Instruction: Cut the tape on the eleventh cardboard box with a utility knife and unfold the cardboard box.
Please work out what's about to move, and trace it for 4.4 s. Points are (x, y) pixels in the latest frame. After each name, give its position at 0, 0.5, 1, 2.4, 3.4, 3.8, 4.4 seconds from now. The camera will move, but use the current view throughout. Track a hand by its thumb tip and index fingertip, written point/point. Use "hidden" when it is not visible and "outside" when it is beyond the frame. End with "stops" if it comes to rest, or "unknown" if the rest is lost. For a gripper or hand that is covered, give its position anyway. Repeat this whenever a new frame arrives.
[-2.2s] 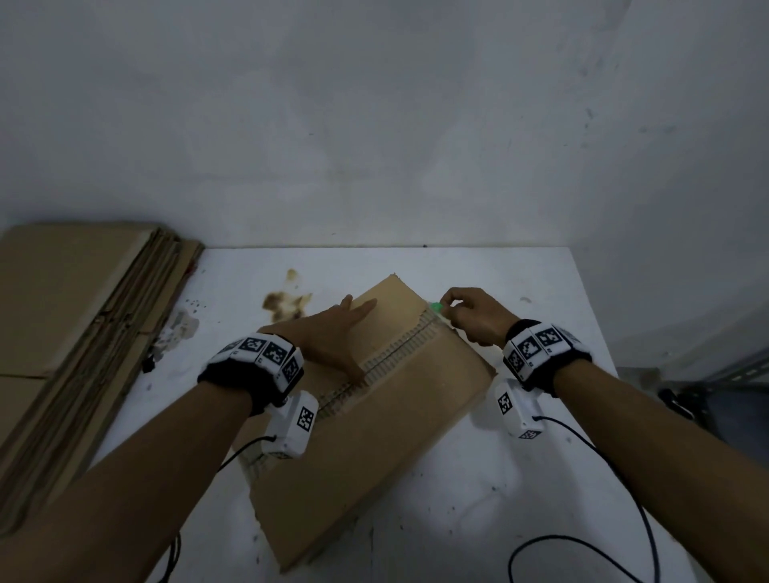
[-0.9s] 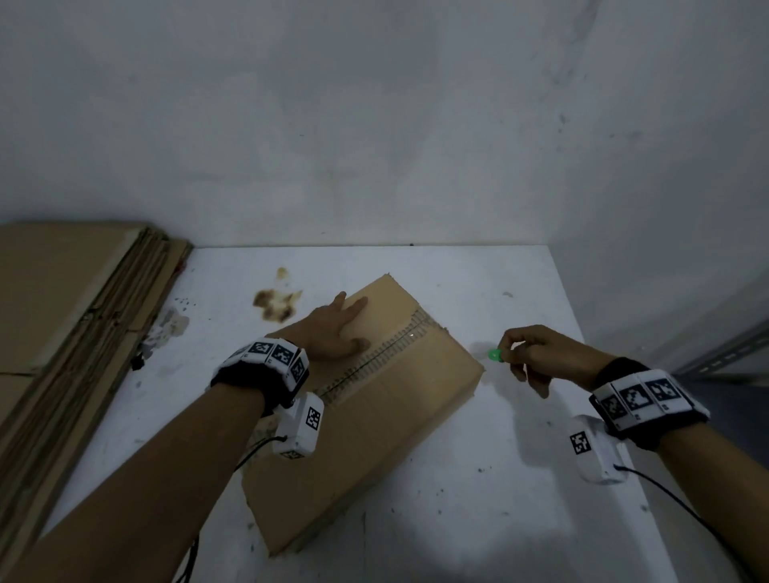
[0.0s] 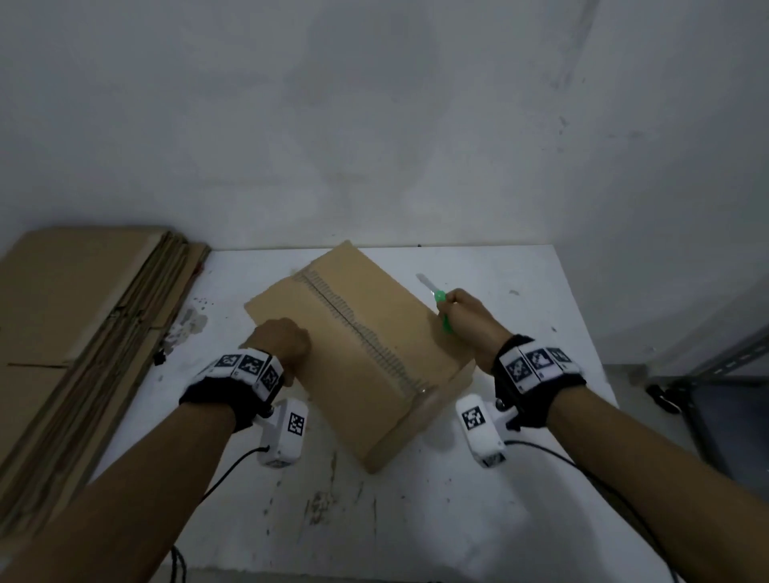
cardboard box with printed tape: (358, 351) (361, 347) (370, 336) (366, 333) (350, 335) (352, 326) (354, 313)
green utility knife: (439, 301) (503, 353) (464, 370) (497, 417) (483, 426) stops
left hand: (305, 330)/(290, 349) (395, 423)/(402, 333) (423, 398)/(419, 335) (414, 347)/(407, 317) (399, 407)/(399, 349) (392, 405)/(395, 343) (396, 407)/(393, 336)
right hand: (440, 294)/(441, 308) (499, 356)/(494, 364) (464, 373)/(457, 380) (496, 425)/(505, 437) (439, 351)/(425, 325) (439, 320)/(437, 304) (404, 339)/(394, 313)

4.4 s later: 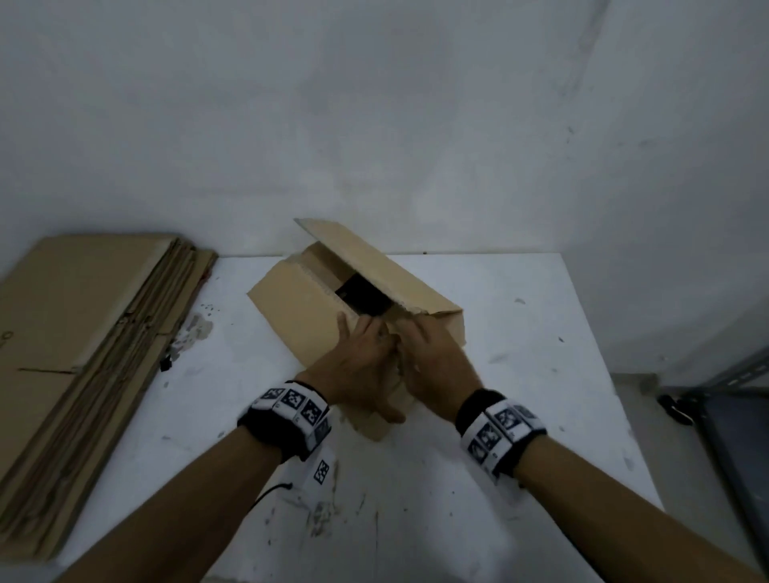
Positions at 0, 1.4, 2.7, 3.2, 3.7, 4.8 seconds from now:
cardboard box with printed tape: (358, 322) (351, 336) (331, 353) (332, 257) (305, 336) (311, 341)
left hand: (399, 418)/(397, 345) (355, 421)/(323, 397) (165, 290)/(180, 286) (240, 269)/(236, 279) (162, 322)/(184, 332) (309, 290)/(271, 272)
right hand: (407, 349)/(397, 322) (404, 336)/(424, 300) (456, 288)/(451, 297) (360, 175)/(318, 111) (288, 501)/(252, 444) (325, 333)/(357, 277)

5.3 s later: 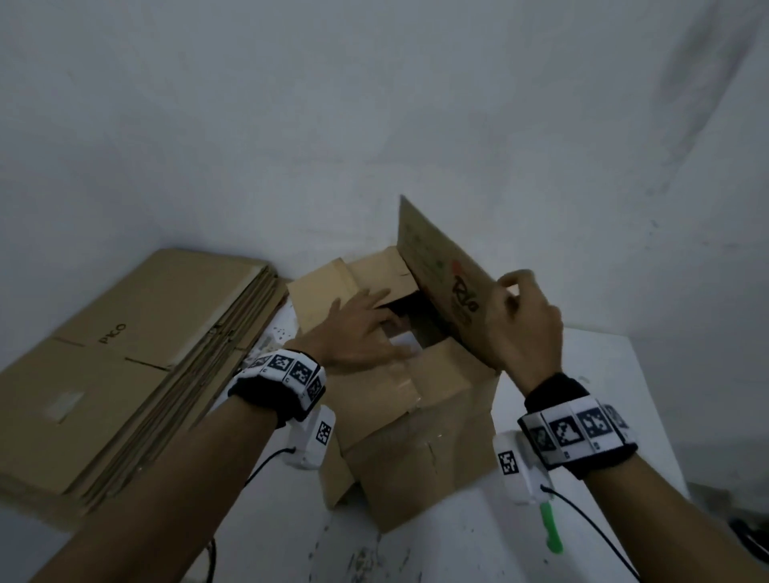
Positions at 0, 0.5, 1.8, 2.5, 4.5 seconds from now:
cardboard box with printed tape: (402, 373) (390, 380) (402, 373) (392, 374) (352, 373)
left hand: (413, 350)/(396, 336) (331, 338)/(297, 331) (342, 354)/(344, 286) (272, 274)/(266, 281) (188, 436)/(187, 428)
right hand: (499, 293)/(497, 286) (411, 370)/(416, 346) (429, 394)/(450, 343) (502, 424)/(507, 319) (537, 302)/(517, 294)

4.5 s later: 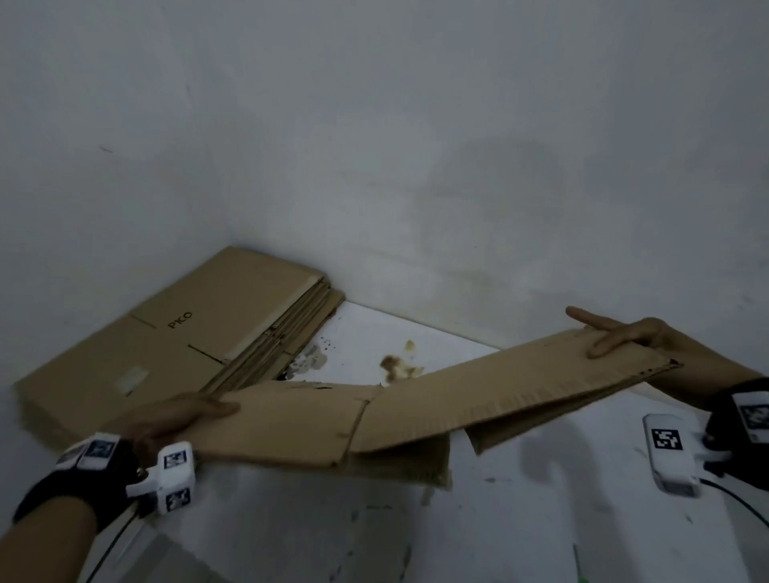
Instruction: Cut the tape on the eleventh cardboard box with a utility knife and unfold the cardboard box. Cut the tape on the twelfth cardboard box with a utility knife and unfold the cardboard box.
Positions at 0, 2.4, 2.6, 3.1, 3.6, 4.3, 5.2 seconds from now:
cardboard box with printed tape: (415, 411) (115, 364) (68, 331) (115, 312) (302, 334) stops
left hand: (239, 435)/(237, 427) (63, 415)/(74, 390) (34, 378)/(46, 349) (140, 372)/(114, 358) (267, 300)/(262, 296) outside outside
right hand: (614, 371)/(590, 357) (273, 384)/(263, 414) (263, 356)/(265, 363) (208, 365)/(233, 369) (349, 302)/(359, 314) outside outside

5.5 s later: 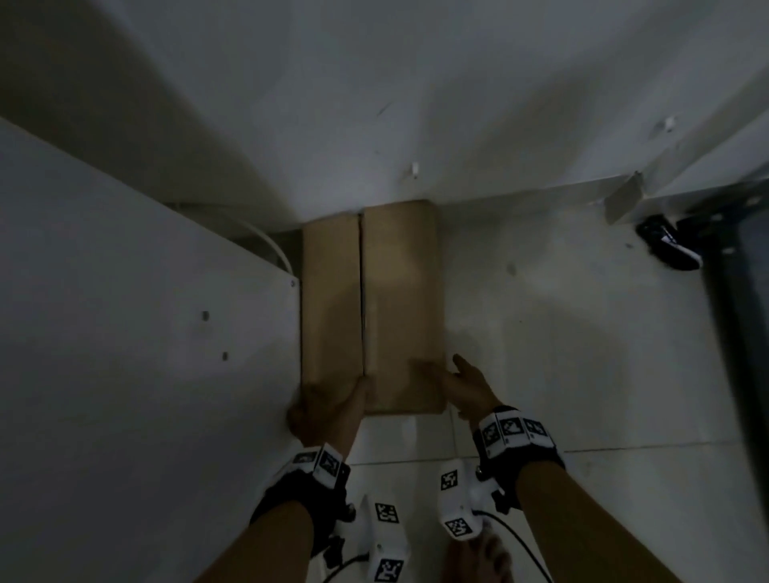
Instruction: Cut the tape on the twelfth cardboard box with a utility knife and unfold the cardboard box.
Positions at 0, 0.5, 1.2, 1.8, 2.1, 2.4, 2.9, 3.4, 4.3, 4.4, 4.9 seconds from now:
left hand: (377, 368)/(327, 385) (417, 348)/(365, 359) unknown
right hand: (421, 363)/(451, 358) (405, 368)/(432, 358) unknown

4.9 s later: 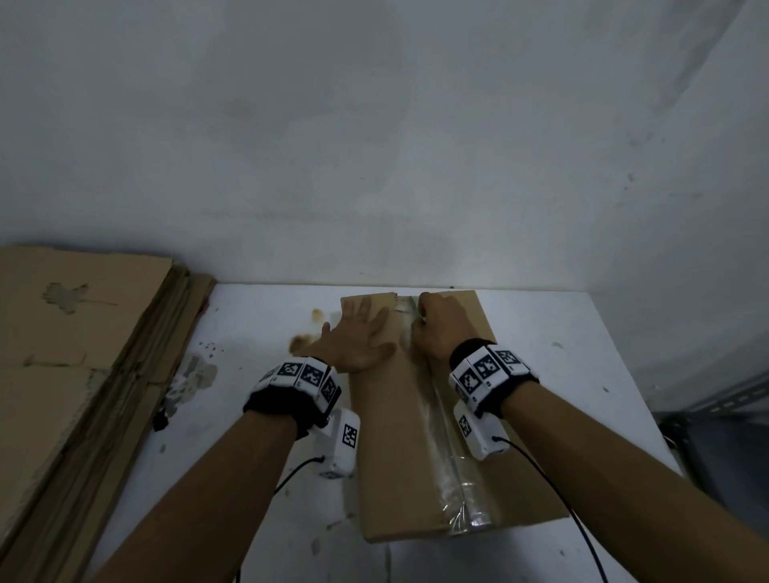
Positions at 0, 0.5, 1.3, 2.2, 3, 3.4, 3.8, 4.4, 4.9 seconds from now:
green utility knife: (417, 313) (447, 451) (544, 547) (502, 483) (495, 520) (472, 550) outside (496, 358) (438, 477)
cardboard box with clear tape: (442, 418) (442, 418) (435, 419) (411, 392) (411, 392) (411, 392) (411, 392) (416, 395) (378, 437)
left hand: (394, 345)/(384, 309) (391, 344)/(385, 309) (437, 447)/(410, 366) (435, 412)/(370, 363) (438, 424)/(371, 360) (444, 421)/(384, 361) (446, 423)/(380, 361) (432, 427)/(365, 344) (446, 389)/(413, 326)
right hand: (419, 324)/(424, 322) (452, 467)/(468, 474) (548, 551)/(547, 556) (505, 480)/(501, 488) (498, 525)/(489, 526) (472, 550)/(462, 556) (476, 577)/outside (499, 371)/(504, 376) (439, 499)/(426, 468)

